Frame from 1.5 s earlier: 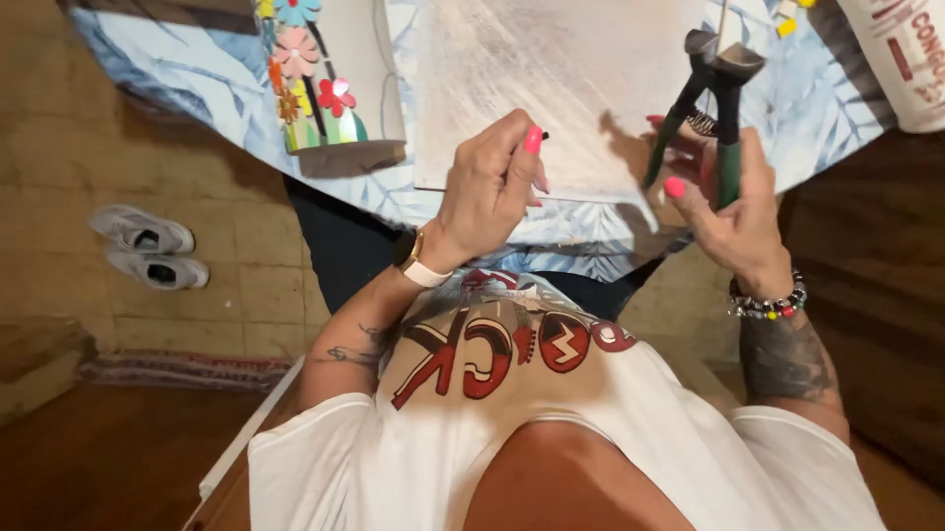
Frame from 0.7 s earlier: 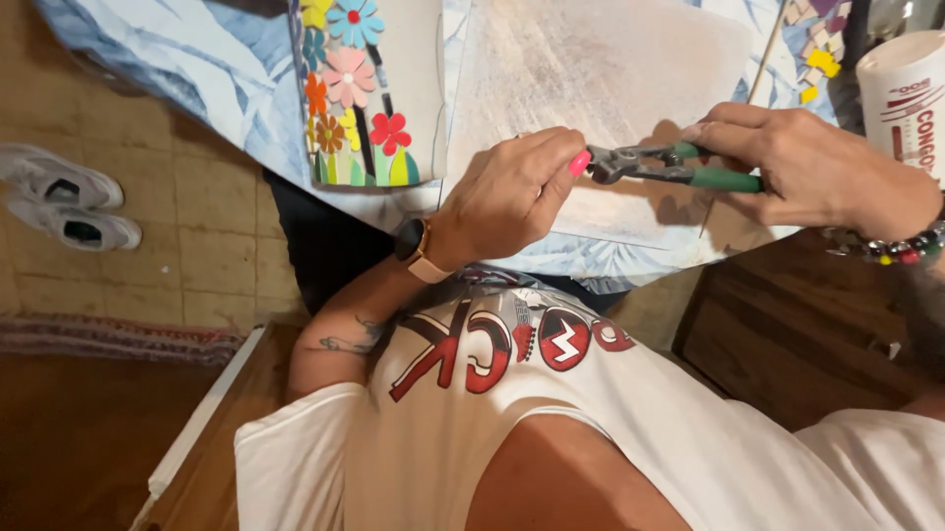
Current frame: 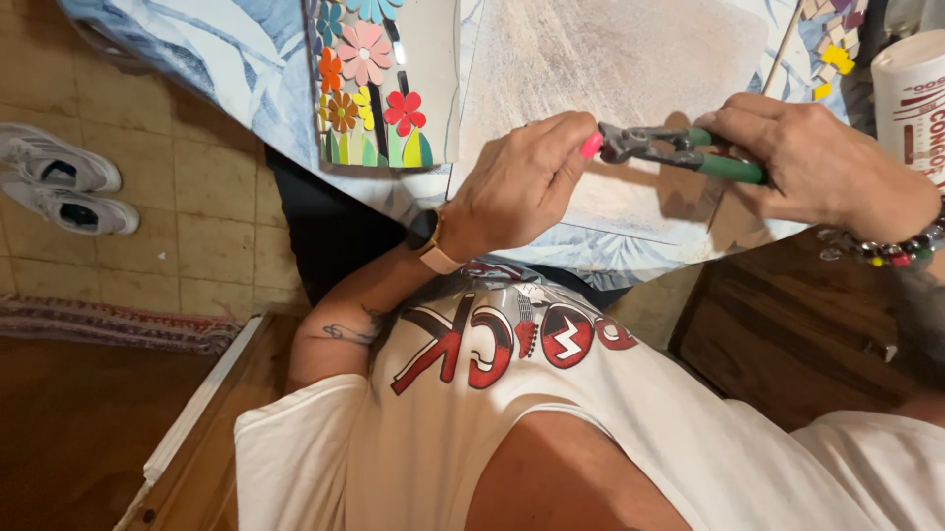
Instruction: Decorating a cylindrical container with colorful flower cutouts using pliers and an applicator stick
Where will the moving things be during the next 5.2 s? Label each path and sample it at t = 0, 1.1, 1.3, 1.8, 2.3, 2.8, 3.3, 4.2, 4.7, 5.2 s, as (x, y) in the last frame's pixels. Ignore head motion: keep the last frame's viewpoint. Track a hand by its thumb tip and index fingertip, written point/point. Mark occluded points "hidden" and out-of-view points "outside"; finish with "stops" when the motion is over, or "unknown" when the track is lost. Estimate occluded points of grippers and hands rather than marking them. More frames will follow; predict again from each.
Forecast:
green-handled tile nippers: (669, 150) (653, 102) (656, 108) (666, 110) (806, 163) (812, 161) (842, 192) (785, 176) stops
small black tile piece: (602, 145) (608, 96) hidden hidden hidden hidden hidden hidden (571, 176) (576, 182)
left hand: (590, 145)/(589, 150) (601, 95)/(590, 115) (576, 64)/(601, 35) (603, 63)/(634, 42) (654, 104)/(679, 58) outside (664, 168)/(703, 102) (581, 177)/(591, 122) (578, 180)/(592, 113) (573, 189)/(579, 178)
right hand: (737, 170)/(705, 135) (721, 147)/(691, 103) (717, 146)/(702, 121) (727, 146)/(724, 126) (778, 206)/(839, 171) (793, 203)/(871, 186) (801, 218)/(855, 200) (573, 175)/(561, 186) (578, 183)/(569, 191) (582, 178)/(569, 187)

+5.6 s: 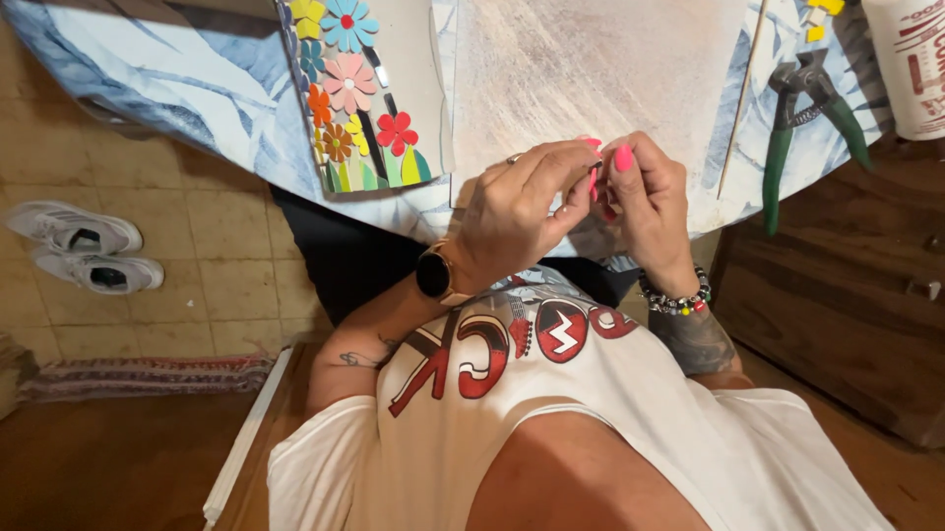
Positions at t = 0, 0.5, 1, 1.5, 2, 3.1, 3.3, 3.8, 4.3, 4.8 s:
left hand: (591, 171)/(595, 159) (591, 176)/(599, 162) (583, 171)/(592, 159) (587, 175)/(594, 161) (589, 178)/(591, 168) (583, 182)/(593, 171) (584, 183)/(596, 173) (571, 245)/(576, 187) (568, 253)/(570, 193) (560, 260)/(571, 198)
right hand: (623, 148)/(596, 174) (616, 158)/(600, 187) (609, 158)/(592, 182) (608, 157)/(592, 181) (609, 157)/(592, 184) (608, 165)/(591, 186) (608, 163)/(594, 186) (619, 178)/(631, 169) (538, 72)/(549, 68) (483, 42)/(498, 43)

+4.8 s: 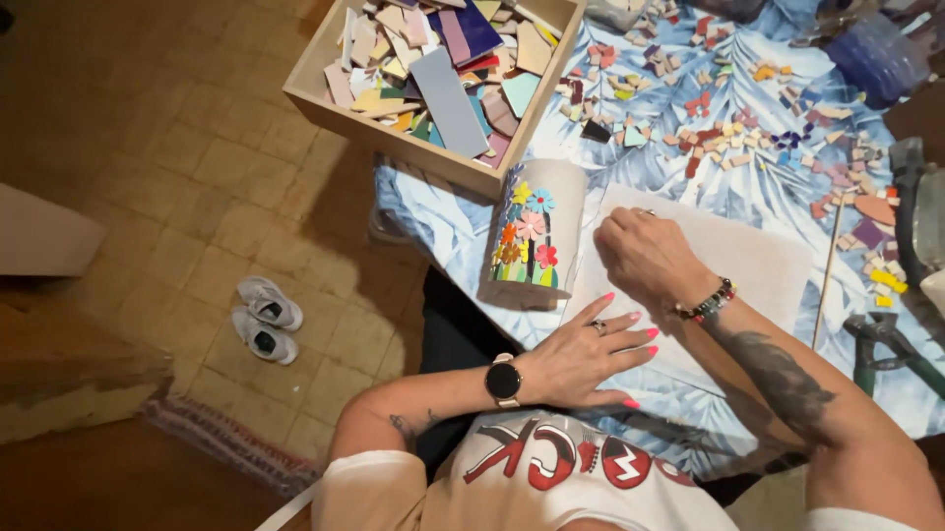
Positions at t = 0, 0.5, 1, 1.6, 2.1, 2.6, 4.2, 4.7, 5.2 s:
worn sandpaper sheet: (691, 292) (691, 292) (691, 292) (691, 292) (691, 292) (691, 292) hidden hidden (766, 274)
left hand: (631, 401)/(648, 353) (631, 402)/(651, 351) (629, 414)/(651, 353) (633, 406)/(651, 349) (632, 395)/(647, 384) (635, 414)/(637, 370) (656, 291)/(616, 233) (767, 390)/(763, 349) outside/(821, 524)
right hand: (602, 238)/(612, 242) (666, 303)/(670, 306) (704, 361)/(710, 358) (750, 395)/(757, 387) (757, 358)/(750, 364) (804, 333)/(789, 319) unknown

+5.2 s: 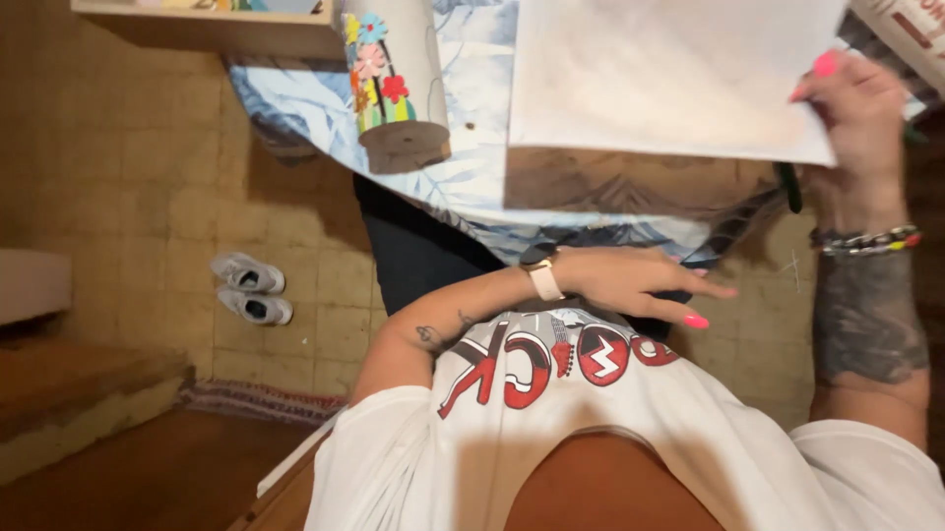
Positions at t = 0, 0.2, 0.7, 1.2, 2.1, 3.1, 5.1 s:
worn sandpaper sheet: (672, 62) (623, 92) (621, 100) stops
left hand: (703, 325)/(743, 292) (672, 317)/(707, 295) (621, 167)/(623, 122) (563, 144)/(561, 114) (561, 149)/(563, 130) (554, 155)/(555, 141) (574, 253)/(573, 184)
right hand: (799, 88)/(811, 83) (737, 97)/(736, 123) (655, 119)/(641, 134) (567, 101)/(548, 123) (581, 123)/(563, 153) (564, 130)/(552, 166) unknown

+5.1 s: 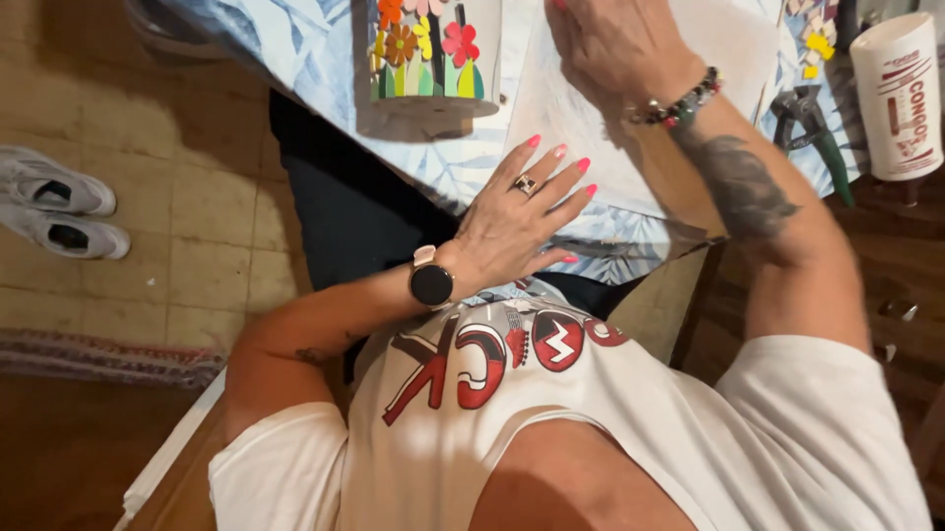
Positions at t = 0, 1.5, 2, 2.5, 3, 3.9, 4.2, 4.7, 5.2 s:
small black tile piece: hidden hidden (644, 148) hidden hidden (649, 135) (651, 133) (643, 138) (658, 132)
left hand: (573, 262)/(591, 191) (566, 272)/(596, 190) (577, 260)/(601, 190) (599, 261)/(626, 215) (429, 229)/(498, 193) (650, 144)/(657, 109) (652, 136)/(671, 106) (654, 132)/(671, 122) (659, 133)/(666, 127)

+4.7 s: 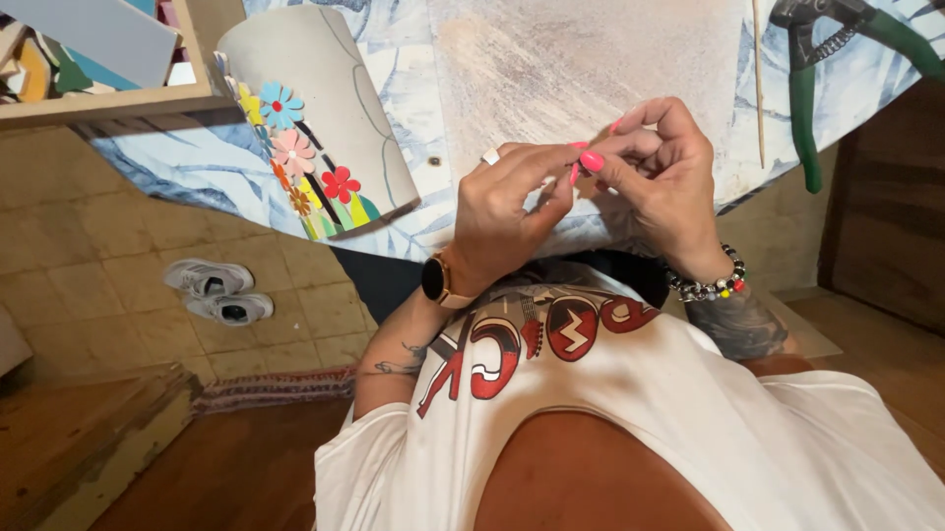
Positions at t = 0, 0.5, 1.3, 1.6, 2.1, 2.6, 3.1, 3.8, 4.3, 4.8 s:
small black tile piece: (579, 159) (579, 163) (582, 178) (580, 184) (583, 193) (580, 190) (579, 186) (579, 194) hidden hidden
left hand: (572, 168)/(583, 156) (571, 173)/(576, 166) (573, 195)/(575, 188) (564, 204)/(574, 195) (565, 213)/(571, 208) (567, 209)/(572, 205) (561, 209)/(569, 204) (565, 213)/(571, 213) (581, 249)/(582, 194) (583, 260)/(584, 195)
right hand: (583, 154)/(615, 128) (618, 133)/(602, 149) (587, 163)/(583, 200) (587, 167)/(586, 207) (593, 170)/(588, 203) (585, 175)/(586, 202) (587, 177)/(578, 210) (585, 181)/(585, 214) (651, 132)/(674, 143) (538, 10)/(575, 18)

